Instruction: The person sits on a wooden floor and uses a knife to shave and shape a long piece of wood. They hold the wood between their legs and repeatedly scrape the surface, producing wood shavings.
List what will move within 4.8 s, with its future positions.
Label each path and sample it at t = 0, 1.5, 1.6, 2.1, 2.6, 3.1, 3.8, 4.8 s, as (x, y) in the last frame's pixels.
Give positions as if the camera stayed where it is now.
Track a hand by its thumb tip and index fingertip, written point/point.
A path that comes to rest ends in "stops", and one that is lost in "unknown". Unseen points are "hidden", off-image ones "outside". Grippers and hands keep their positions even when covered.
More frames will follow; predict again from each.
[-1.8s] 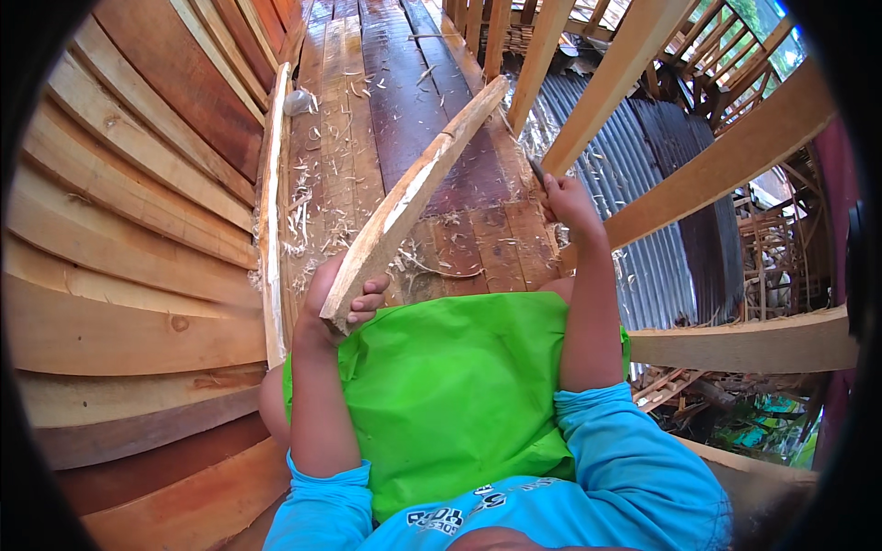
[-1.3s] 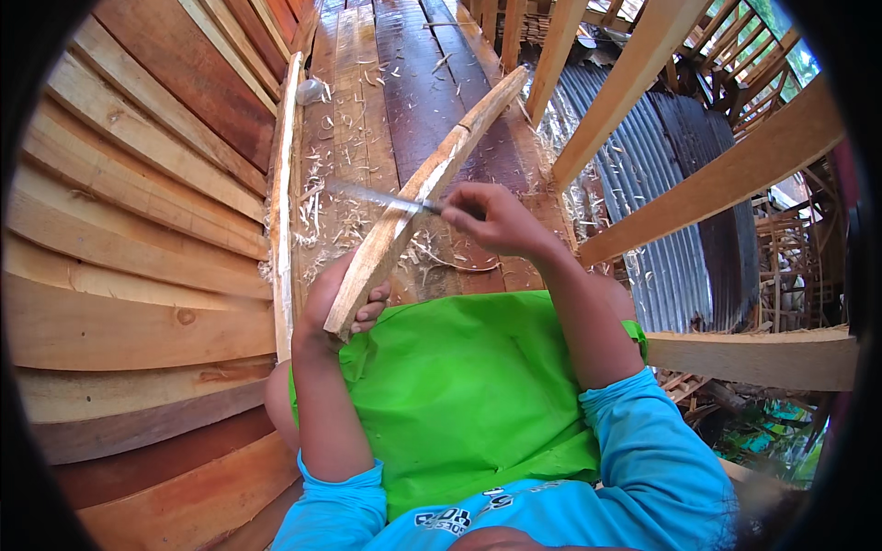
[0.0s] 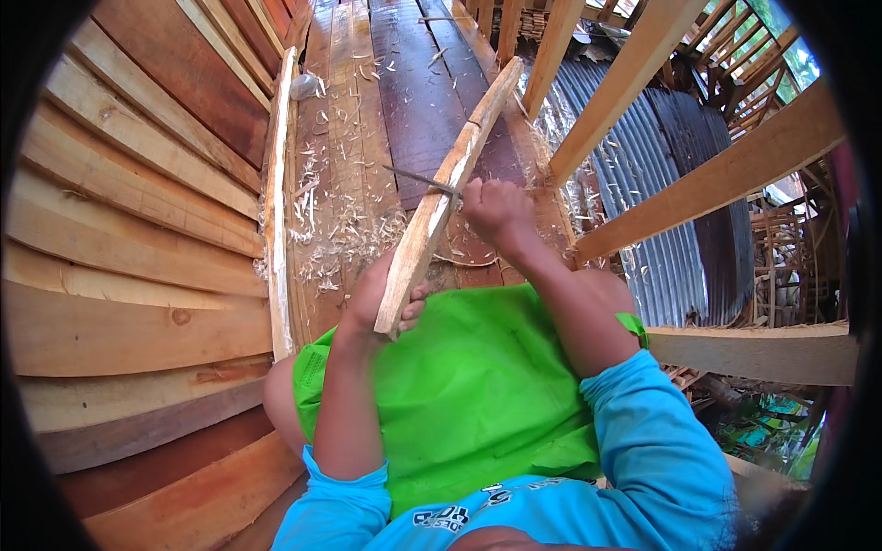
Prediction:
long piece of wood: (441, 197) (443, 199) (435, 206) (399, 195) (417, 183) (416, 188) (427, 198) (412, 204)
knife with dark handle: (438, 185) (455, 168) (433, 181) (393, 202) (401, 215) (390, 227) (397, 231) (375, 243)
left hand: (398, 251)/(423, 253) (385, 248)/(421, 255) (377, 262)/(416, 266) (352, 266)/(388, 262) (370, 259)/(413, 260) (370, 267)/(413, 270) (370, 270)/(415, 276) (359, 264)/(405, 268)
right hand: (475, 181)/(481, 207) (487, 165)/(493, 187) (476, 173)/(483, 197) (425, 215)/(438, 219) (431, 195)/(448, 222) (426, 209)/(447, 234) (438, 211)/(458, 237) (423, 210)/(445, 238)

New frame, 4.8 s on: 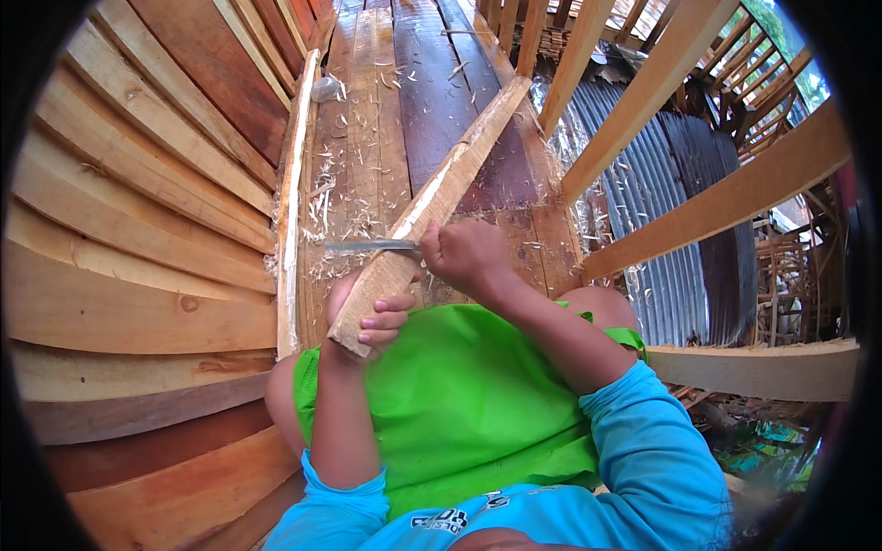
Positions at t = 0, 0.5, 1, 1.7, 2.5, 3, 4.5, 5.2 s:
knife with dark handle: (389, 245) (381, 239) (389, 226) (405, 219) (404, 216) (407, 215) (455, 170) (424, 190)
left hand: (372, 264)/(418, 271) (370, 263)/(417, 270) (375, 265)/(421, 272) (379, 266)/(425, 274) (377, 264)/(425, 274) (378, 263)/(424, 271) (381, 263)/(433, 275) (384, 266)/(435, 276)
right hand: (438, 216)/(458, 245) (435, 216)/(455, 245) (434, 214)/(454, 243) (438, 213)/(457, 239) (451, 199)/(468, 224) (455, 194)/(468, 217) (475, 172)/(478, 192) (440, 202)/(470, 221)

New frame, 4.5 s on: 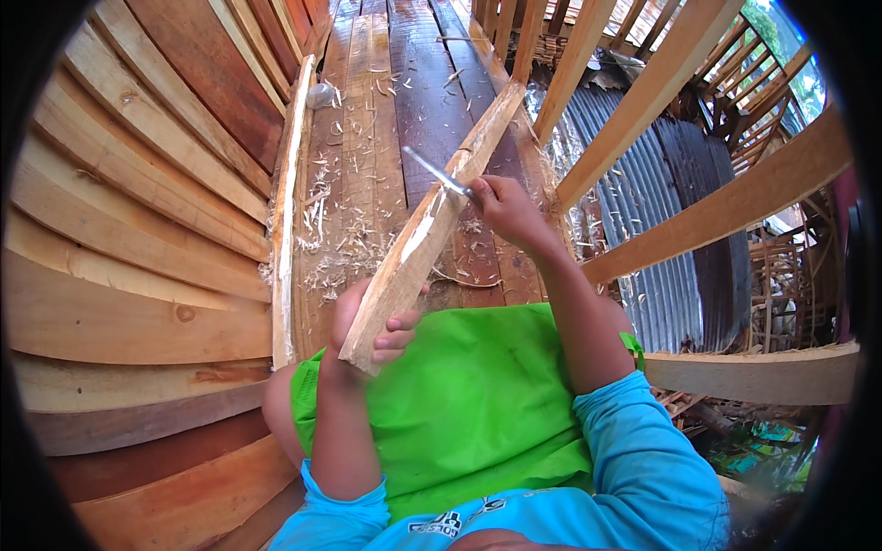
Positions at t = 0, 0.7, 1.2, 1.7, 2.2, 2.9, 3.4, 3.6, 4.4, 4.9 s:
knife with dark handle: (449, 180) (419, 201) (424, 198) (518, 132) (450, 82) (360, 98) (463, 79) (467, 83) (434, 188) (426, 215)
left hand: (377, 274)/(429, 287) (379, 277)/(430, 288) (385, 279)/(435, 288) (384, 275)/(430, 287) (412, 271)/(452, 285) (420, 266)/(453, 283) (403, 270)/(440, 285) (397, 272)/(439, 287) (370, 272)/(415, 284) (366, 269)/(410, 283)
right hand: (470, 183)/(473, 203) (435, 214)/(465, 232) (442, 203)/(466, 234) (521, 142)/(521, 177) (452, 106)/(477, 141) (361, 112)/(359, 114) (464, 123)/(456, 114) (470, 140)/(467, 131) (468, 215)/(471, 206) (461, 231)/(467, 220)

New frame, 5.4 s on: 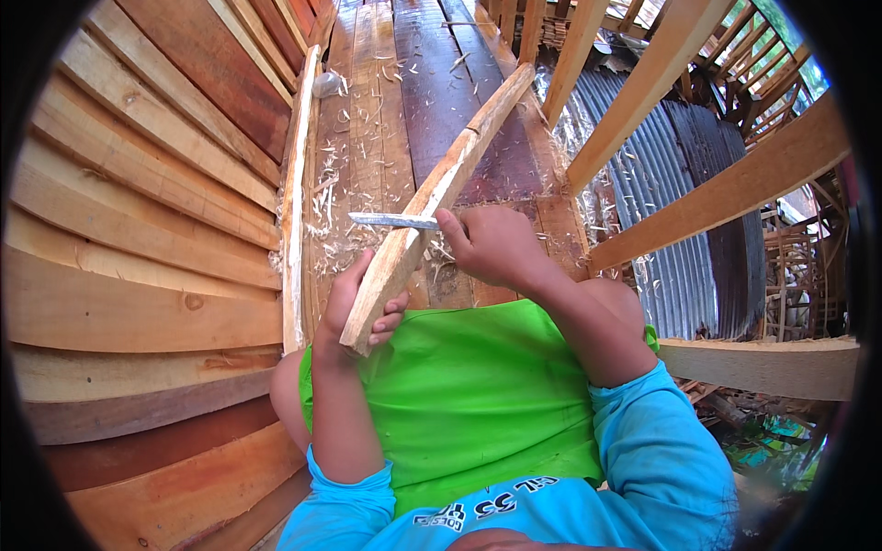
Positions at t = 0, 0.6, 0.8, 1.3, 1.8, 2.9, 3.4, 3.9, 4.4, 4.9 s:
knife with dark handle: (411, 222) (394, 251) (396, 257) (401, 240) (407, 237) (411, 226) (419, 220) (403, 239) (417, 218) (457, 174)
left hand: (370, 248)/(409, 266) (377, 254)/(413, 269) (378, 258)/(414, 272) (383, 263)/(418, 272) (384, 264)/(421, 270) (385, 264)/(421, 271) (387, 267)/(422, 272) (385, 268)/(424, 272) (384, 266)/(416, 272) (391, 263)/(425, 272)
right hand: (444, 217)/(470, 248) (437, 240)/(459, 270) (438, 239)/(458, 265) (446, 226)/(463, 252) (459, 215)/(474, 242) (452, 204)/(472, 236) (455, 209)/(474, 239) (453, 212)/(471, 242) (456, 203)/(474, 235) (482, 174)/(494, 204)

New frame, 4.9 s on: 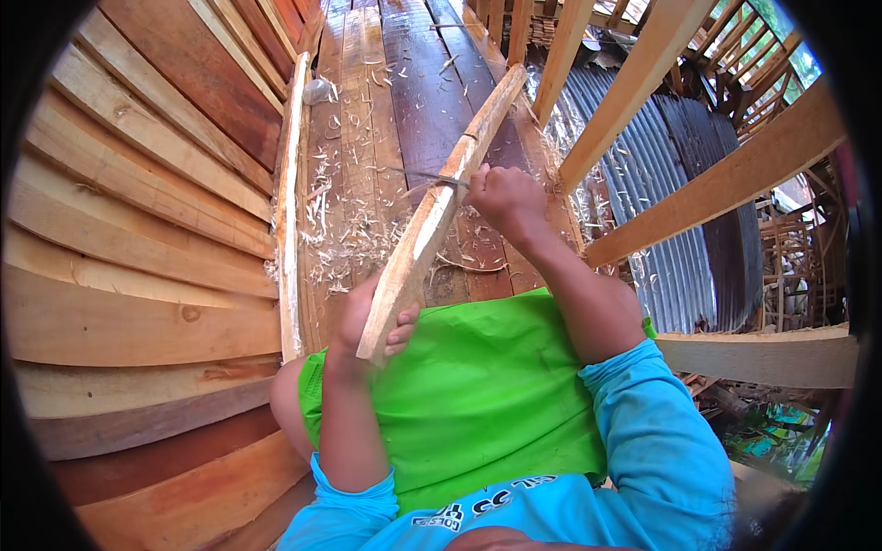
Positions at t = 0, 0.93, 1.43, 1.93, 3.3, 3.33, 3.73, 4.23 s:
knife with dark handle: (446, 179) (426, 202) (446, 166) (425, 188) (518, 220) (521, 231) (507, 231) (488, 230)
right hand: (472, 179)/(485, 208) (461, 180)/(478, 209) (470, 186)/(473, 193) (437, 205)/(471, 221) (536, 217)/(538, 215) (537, 228)/(536, 224) (516, 218)/(513, 210) (519, 226)/(515, 223)

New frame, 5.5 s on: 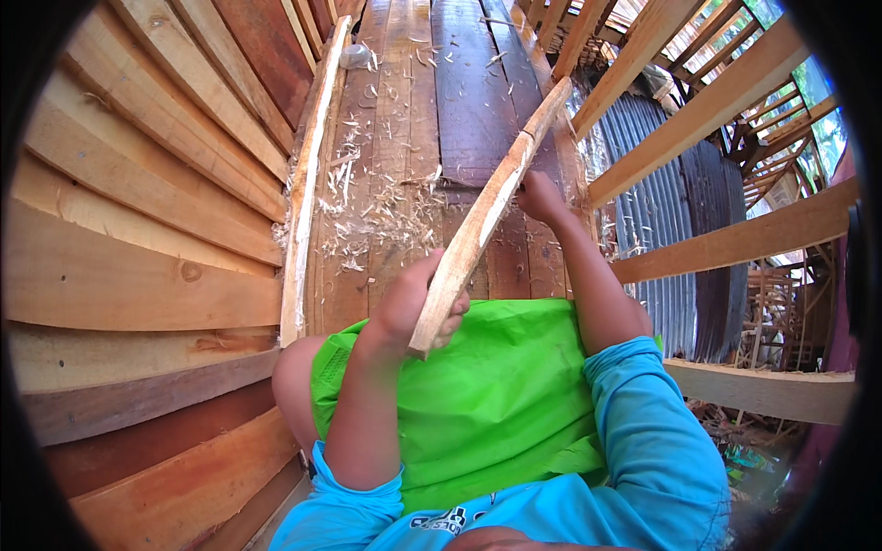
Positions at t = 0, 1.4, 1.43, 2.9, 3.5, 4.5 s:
long piece of wood: (488, 209) (490, 218) (492, 217) (505, 216) (497, 215) (493, 213)
knife with dark handle: (475, 189) (430, 194) (434, 200) (440, 219) hidden hidden
left hand: (440, 245)/(467, 274) (451, 252)/(481, 275) (453, 251)/(482, 275) (458, 251)/(486, 275) (452, 252)/(482, 275) (444, 250)/(472, 276)
right hand: (515, 198)/(507, 187) (467, 226)/(447, 200) (475, 223)/(453, 199) (440, 249)/(445, 249) (461, 225)/(464, 246) (439, 262)/(439, 261)

